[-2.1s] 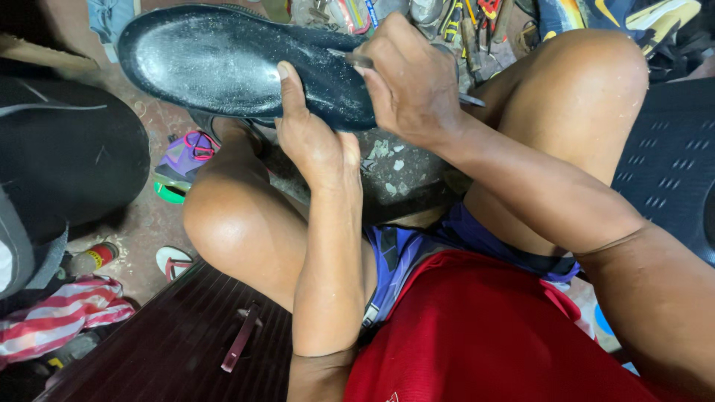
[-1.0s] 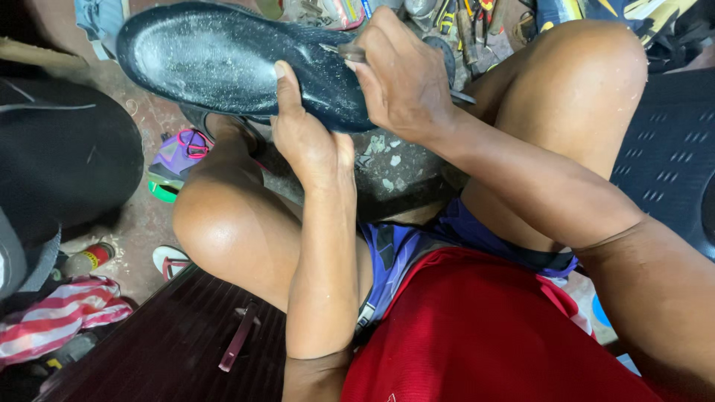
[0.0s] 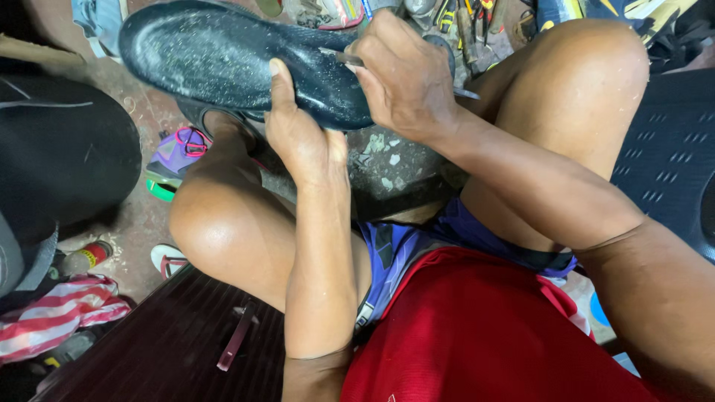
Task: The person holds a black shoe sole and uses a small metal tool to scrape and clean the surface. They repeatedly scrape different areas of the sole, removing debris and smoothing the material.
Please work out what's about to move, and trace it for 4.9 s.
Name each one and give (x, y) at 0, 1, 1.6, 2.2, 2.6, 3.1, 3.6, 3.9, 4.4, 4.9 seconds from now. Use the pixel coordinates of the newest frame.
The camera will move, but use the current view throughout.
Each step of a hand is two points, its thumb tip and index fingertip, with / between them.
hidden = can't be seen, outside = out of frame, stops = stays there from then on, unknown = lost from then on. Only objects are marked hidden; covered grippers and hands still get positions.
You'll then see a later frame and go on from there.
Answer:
black shoe sole: (263, 67) (259, 66) (268, 66) (278, 67) (278, 65) (268, 66) (234, 53) (219, 45) (302, 52) (297, 55)
metal scissors: (374, 66) (383, 57) (364, 53) (377, 51) (371, 41) (420, 20) (408, 42) (410, 34) (396, 53) (404, 81)
left hand: (271, 67)/(292, 55) (278, 69)/(290, 51) (291, 71)/(304, 52) (305, 72)/(309, 52) (303, 75)/(313, 53) (281, 76)/(305, 56) (256, 70)/(294, 23) (253, 65)/(298, 25) (267, 66)/(300, 38) (244, 60)/(318, 37)
right hand: (363, 71)/(359, 56) (363, 62)/(363, 50) (350, 56)/(342, 44) (359, 47)/(363, 39) (359, 46)/(362, 35) (390, 31)/(398, 30) (375, 46)/(382, 32) (386, 42)/(394, 23) (386, 64)/(374, 50) (380, 86)/(378, 76)

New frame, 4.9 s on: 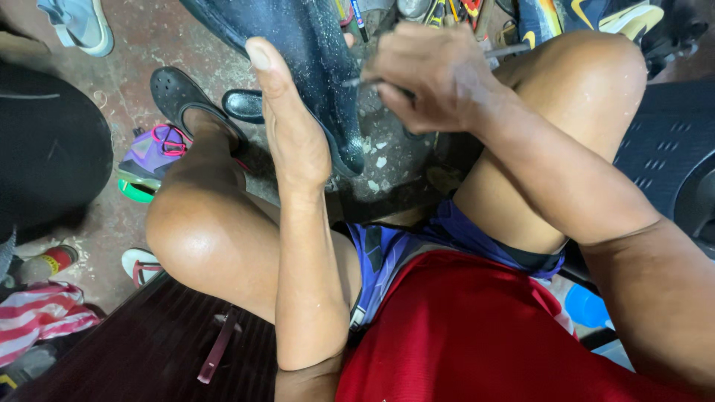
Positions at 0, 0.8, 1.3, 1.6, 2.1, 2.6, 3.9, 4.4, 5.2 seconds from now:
black shoe sole: (302, 47) (308, 55) (230, 32) (236, 51) (234, 55) (241, 64) (400, 120) (403, 63) (395, 95)
metal scissors: (408, 78) (399, 68) (413, 61) (397, 60) (388, 71) (429, 20) (484, 92) (518, 128) (447, 146)
left hand: (249, 50)/(323, 31) (246, 46)/(332, 33) (301, 47)/(302, 19) (292, 52)/(291, 28) (281, 53)/(299, 44) (252, 65)/(284, 46) (341, 123)/(355, 86) (342, 105)/(368, 69) (346, 111)/(372, 111)
right hand: (383, 83)/(381, 72) (383, 77)/(380, 71) (392, 68)/(399, 54) (371, 63)/(379, 47) (364, 74)/(362, 62) (397, 34)/(406, 25) outside (478, 121)/(509, 102) (425, 158)/(440, 135)

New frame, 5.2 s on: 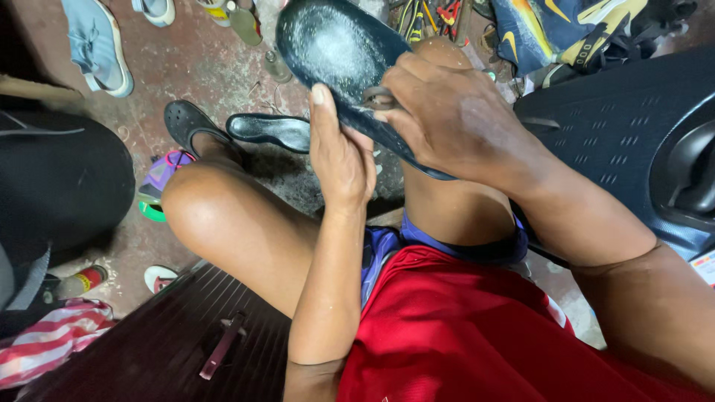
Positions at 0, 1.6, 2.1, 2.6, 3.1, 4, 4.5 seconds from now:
black shoe sole: (357, 76) (409, 40) (385, 31) (383, 23) (375, 29) (385, 45) (380, 46)
metal scissors: (397, 103) (516, 16) (460, 65) (443, 90) (437, 89) (452, 91) (453, 92)
left hand: (315, 94)/(340, 93) (372, 109)/(370, 51) (377, 102)/(349, 62) (375, 96)/(344, 65) (376, 93)/(343, 59) (378, 116)/(357, 79) (378, 116)/(353, 78)
right hand: (379, 117)/(389, 93) (496, 32)/(509, 9) (437, 72)/(454, 55) (426, 97)/(422, 71) (425, 98)/(419, 72) (429, 82)/(431, 70) (417, 96)/(415, 78)

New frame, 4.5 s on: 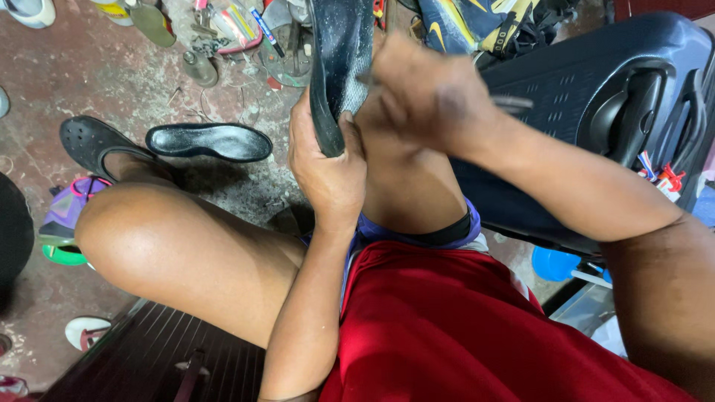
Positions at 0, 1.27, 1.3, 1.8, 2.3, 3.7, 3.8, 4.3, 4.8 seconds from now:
black shoe sole: (341, 47) (322, 47) (322, 49) (326, 46) (327, 52) (348, 45) (347, 48) (352, 52) (358, 51)
metal scissors: (419, 89) (408, 35) (406, 41) (417, 39) (416, 57) (436, 41) (431, 50) (421, 78) (427, 67)
left hand: (344, 119)/(317, 82) (333, 117)/(306, 83) (333, 117)/(307, 84) (331, 129)/(307, 101) (332, 136)/(311, 105) (333, 143)/(323, 126) (332, 144)/(323, 126) (337, 143)/(324, 111) (339, 142)/(327, 107)
right hand: (383, 96)/(381, 78) (389, 45)/(399, 31) (386, 51)/(397, 36) (402, 50)/(413, 38) (393, 64)/(406, 54) (415, 44)/(428, 32) (407, 53)/(420, 43) (392, 77)/(404, 65) (398, 67)/(408, 51)

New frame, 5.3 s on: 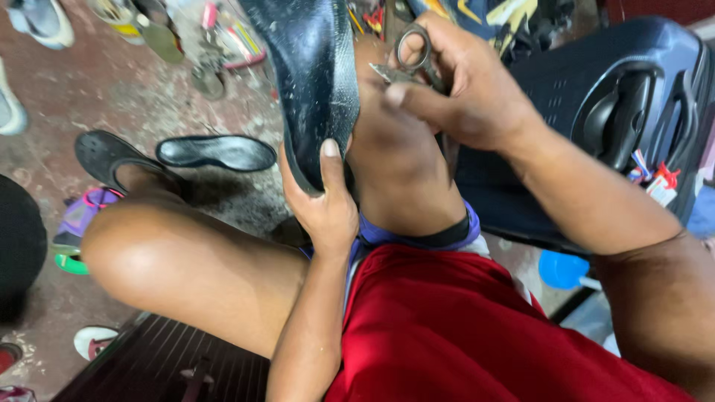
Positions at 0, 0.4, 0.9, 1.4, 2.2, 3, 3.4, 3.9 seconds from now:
black shoe sole: (313, 65) (259, 7) (238, 33) (218, 33) (198, 39) (172, 73) (153, 75) (157, 85)
metal scissors: (430, 76) (381, 66) (352, 82) (325, 76) (309, 97) (309, 127) (300, 140) (303, 143)
left hand: (330, 144)/(314, 126) (337, 138)/(288, 106) (225, 119)/(273, 83) (230, 93)/(241, 57) (209, 101)/(210, 61) (184, 145)/(207, 77) (183, 164)/(202, 61) (173, 172)/(195, 96)
right hand: (388, 99)/(402, 75) (334, 84)/(354, 43) (316, 97)/(326, 63) (304, 91)/(296, 72) (285, 109)/(282, 99) (289, 136)/(298, 127) (284, 151)/(286, 135) (279, 146)/(280, 135)

